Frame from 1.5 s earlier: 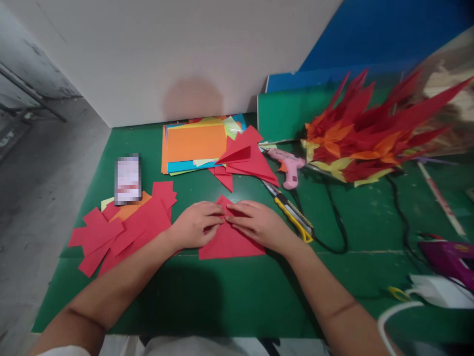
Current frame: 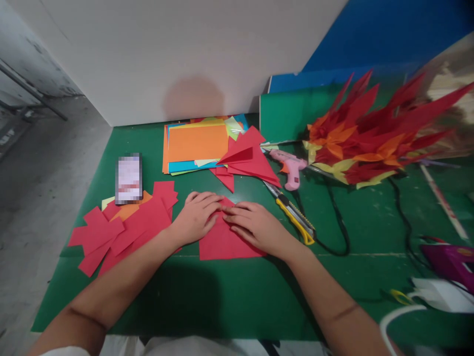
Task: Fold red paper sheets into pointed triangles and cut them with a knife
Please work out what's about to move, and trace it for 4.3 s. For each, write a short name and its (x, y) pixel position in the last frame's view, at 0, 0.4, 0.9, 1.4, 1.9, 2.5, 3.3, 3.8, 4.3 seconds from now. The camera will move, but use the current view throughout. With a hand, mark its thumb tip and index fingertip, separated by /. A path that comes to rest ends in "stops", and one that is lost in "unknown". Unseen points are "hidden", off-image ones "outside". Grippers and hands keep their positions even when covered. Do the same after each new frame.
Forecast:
left hand: (215, 213)/(223, 210) (216, 214)/(220, 212) (206, 224)/(209, 230) (212, 212)/(217, 207) (217, 214)/(223, 208) (213, 215)/(226, 204) (211, 215)/(227, 203) (218, 224)/(236, 219) (221, 224)/(233, 218)
right hand: (231, 225)/(223, 221) (232, 224)/(222, 221) (232, 222)/(223, 220) (231, 223)/(222, 221) (234, 223)/(223, 222) (235, 224)/(223, 221) (236, 218)/(229, 214) (249, 201)/(244, 201) (247, 201)/(239, 201)

